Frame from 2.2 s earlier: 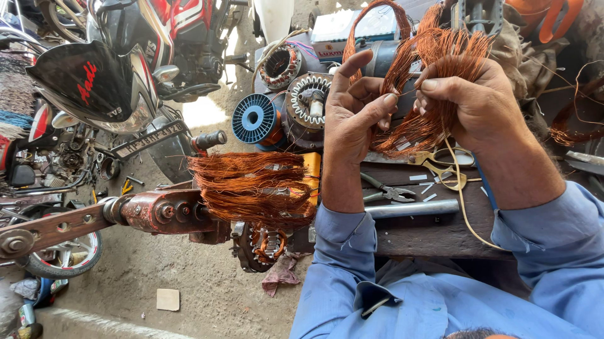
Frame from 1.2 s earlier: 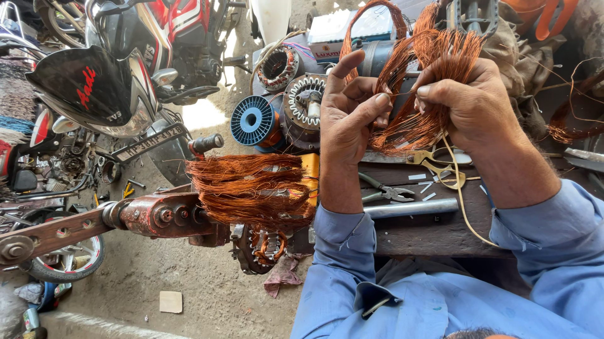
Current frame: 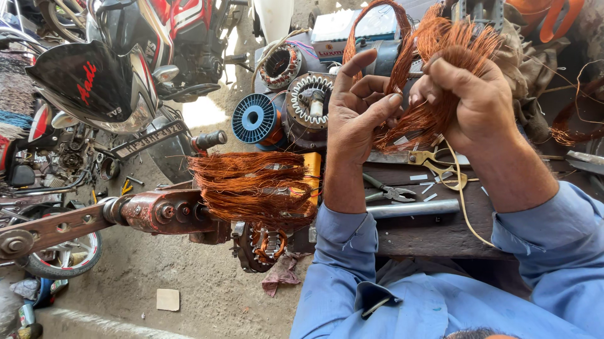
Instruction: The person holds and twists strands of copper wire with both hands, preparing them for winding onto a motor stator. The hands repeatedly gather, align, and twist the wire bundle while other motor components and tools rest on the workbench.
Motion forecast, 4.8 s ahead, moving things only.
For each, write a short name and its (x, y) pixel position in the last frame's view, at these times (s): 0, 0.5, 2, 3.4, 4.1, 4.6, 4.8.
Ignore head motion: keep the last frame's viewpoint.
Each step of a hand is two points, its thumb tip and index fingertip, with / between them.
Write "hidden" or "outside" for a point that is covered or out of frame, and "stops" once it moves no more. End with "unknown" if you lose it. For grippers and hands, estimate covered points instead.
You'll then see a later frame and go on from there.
right hand: (441, 62)/(433, 69) (427, 86)/(427, 83) (445, 78)/(432, 70) (429, 77)/(426, 70) (442, 70)/(437, 70) (432, 73)/(427, 68) (431, 75)/(428, 73)

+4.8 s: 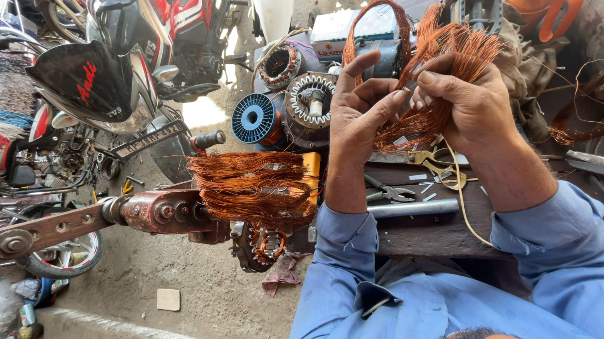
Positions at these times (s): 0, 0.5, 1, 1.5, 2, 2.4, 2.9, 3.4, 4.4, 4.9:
left hand: (399, 98)/(376, 56) (388, 93)/(361, 55) (388, 93)/(361, 52) (393, 95)/(369, 57) (399, 97)/(377, 59) (393, 95)/(370, 56) (397, 99)/(373, 58) (394, 96)/(368, 56) stops
right hand: (431, 75)/(428, 72) (424, 82)/(423, 76) (428, 81)/(420, 74) (449, 59)/(434, 70) (424, 80)/(423, 74) (432, 80)/(429, 82) (431, 78)/(426, 68) (431, 75)/(430, 72) (423, 95)/(422, 88) (416, 90)/(413, 89)

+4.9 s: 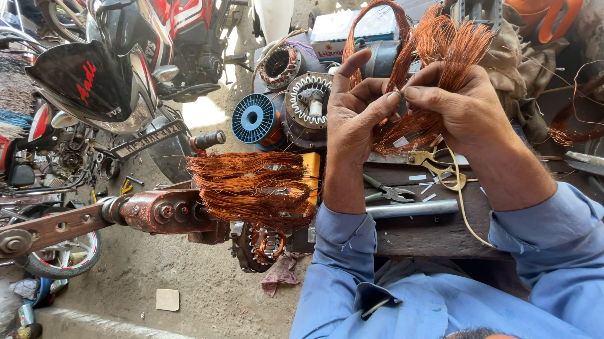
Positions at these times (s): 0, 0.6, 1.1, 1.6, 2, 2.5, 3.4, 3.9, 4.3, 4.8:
right hand: (415, 91)/(412, 89) (429, 81)/(426, 83) (428, 79)/(428, 75) (426, 81)/(421, 76) (429, 85)/(424, 77) (434, 80)/(425, 74) (417, 89)/(416, 84) (428, 86)/(423, 78) (434, 79)/(434, 76) (433, 68)/(427, 70)

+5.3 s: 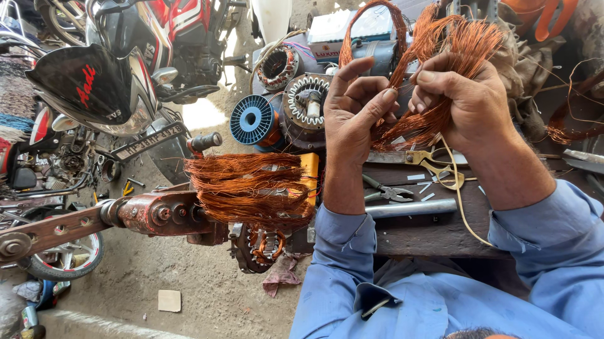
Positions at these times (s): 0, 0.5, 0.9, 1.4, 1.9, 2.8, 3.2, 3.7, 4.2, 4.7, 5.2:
right hand: (430, 74)/(429, 70) (420, 90)/(415, 77) (422, 85)/(421, 80) (430, 79)/(421, 72) (439, 84)/(430, 89) (428, 80)/(425, 72) (429, 81)/(422, 75) (425, 90)/(419, 85) (430, 77)/(421, 70) (430, 76)/(427, 69) (450, 71)/(441, 79)

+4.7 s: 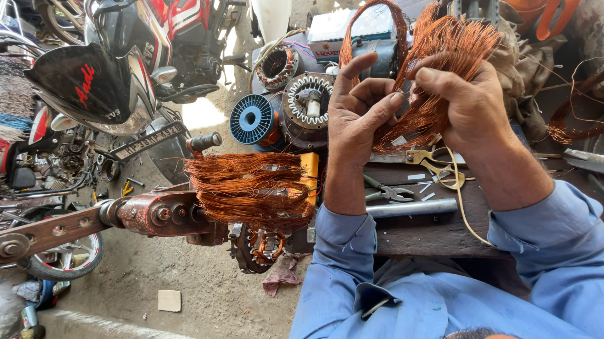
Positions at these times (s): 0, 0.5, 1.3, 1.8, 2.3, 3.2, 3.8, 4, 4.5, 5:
left hand: (396, 100)/(371, 57) (389, 95)/(364, 58) (391, 98)/(364, 57) (390, 95)/(363, 56) (393, 96)/(368, 56) (394, 99)/(360, 55) (396, 100)/(365, 56) (392, 95)/(362, 55) (394, 99)/(364, 54) (387, 96)/(359, 54)
right hand: (430, 75)/(427, 67) (449, 70)/(441, 77) (429, 73)/(431, 72) (426, 81)/(426, 77) (429, 71)/(426, 67) (413, 94)/(413, 82) (434, 61)/(426, 67) (441, 62)/(434, 64) (421, 78)/(420, 71) (431, 82)/(428, 74)

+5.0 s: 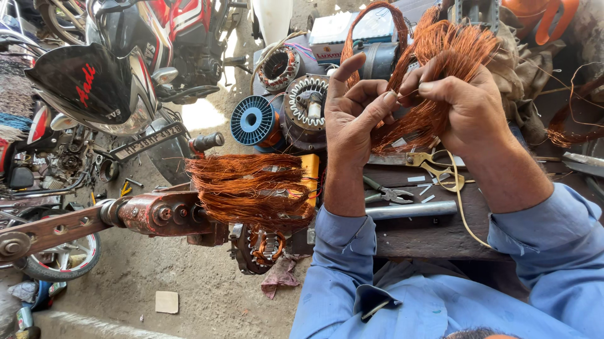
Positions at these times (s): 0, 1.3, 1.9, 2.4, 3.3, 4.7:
copper wire bundle: (426, 118) (430, 122) (427, 123) (424, 128) (424, 125) (422, 131)
left hand: (389, 99)/(360, 58) (388, 102)/(360, 62) (395, 113)/(366, 66) (386, 109)/(359, 66) (391, 112)/(364, 67) (397, 112)/(371, 68)
right hand: (432, 86)/(429, 77) (440, 95)/(442, 80) (431, 87)/(423, 78) (422, 95)/(420, 92) (425, 86)/(418, 79) (416, 96)/(416, 90)

